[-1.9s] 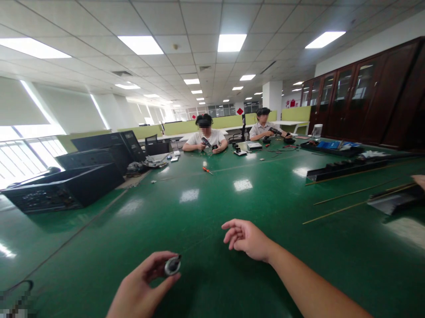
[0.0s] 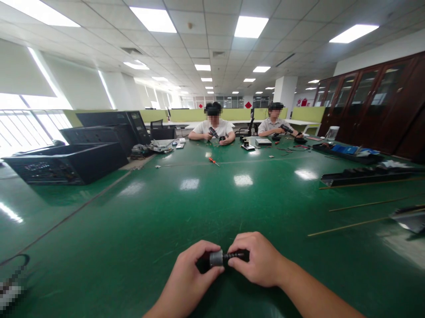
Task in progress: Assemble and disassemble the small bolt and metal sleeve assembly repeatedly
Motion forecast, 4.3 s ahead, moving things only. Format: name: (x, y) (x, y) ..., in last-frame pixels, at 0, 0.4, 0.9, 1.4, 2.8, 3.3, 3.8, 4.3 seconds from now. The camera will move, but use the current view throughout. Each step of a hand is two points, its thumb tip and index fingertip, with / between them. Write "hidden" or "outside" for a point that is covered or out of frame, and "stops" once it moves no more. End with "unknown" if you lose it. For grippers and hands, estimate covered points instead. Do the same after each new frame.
black bolt with silver metal sleeve: (219, 258) (218, 257) (217, 256) (217, 255) (216, 254) (215, 254) (215, 252) (212, 252)
right hand: (231, 262)/(229, 260) (232, 261)/(229, 259) (232, 260)/(230, 257) (233, 259)/(230, 256) (234, 257)/(232, 255) (235, 256)/(232, 254) stops

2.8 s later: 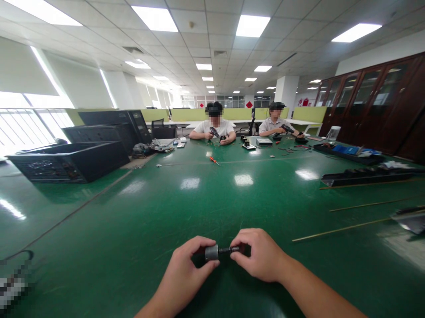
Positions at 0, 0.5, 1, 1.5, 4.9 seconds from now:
black bolt with silver metal sleeve: (216, 253) (215, 253) (215, 251) (212, 251) (120, 279)
right hand: (234, 256)/(232, 254) (235, 255)/(232, 253) (235, 254)/(233, 252) (235, 253)/(235, 251) (224, 271)/(221, 262)

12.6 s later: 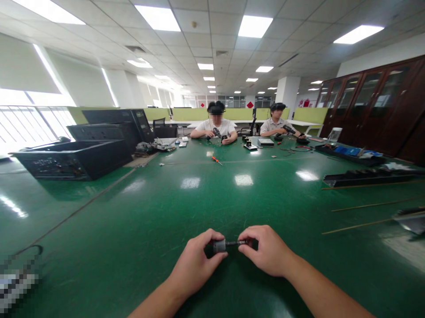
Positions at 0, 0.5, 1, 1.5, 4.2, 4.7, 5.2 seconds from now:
black bolt with silver metal sleeve: (224, 246) (222, 245) (222, 244) (216, 236) hidden hidden hidden
left hand: (222, 254)/(224, 245) (221, 253)/(225, 240) (221, 253)/(225, 240) (221, 243)/(220, 233) unknown
right hand: (241, 249)/(239, 248) (242, 248)/(240, 247) (242, 246)/(240, 245) (243, 236)/(241, 235) (241, 241)/(236, 238) (242, 243)/(236, 239) (246, 240)/(237, 228)

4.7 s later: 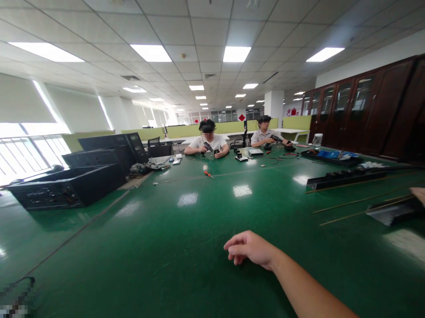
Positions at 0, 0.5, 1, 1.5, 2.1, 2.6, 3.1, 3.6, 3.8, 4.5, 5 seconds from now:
black bolt with silver metal sleeve: hidden hidden (214, 250) (220, 259) (220, 257) (220, 258) (219, 257) (218, 258) (218, 257) stops
right hand: (228, 253)/(224, 251) (233, 250)/(226, 239) (231, 263)/(222, 246) (226, 265)/(223, 261) (225, 261)/(223, 261) (223, 261)/(222, 261) (224, 261)/(223, 260) (225, 261)/(223, 260) (225, 260)/(223, 259) (227, 259)/(224, 257) (227, 258)/(225, 256)

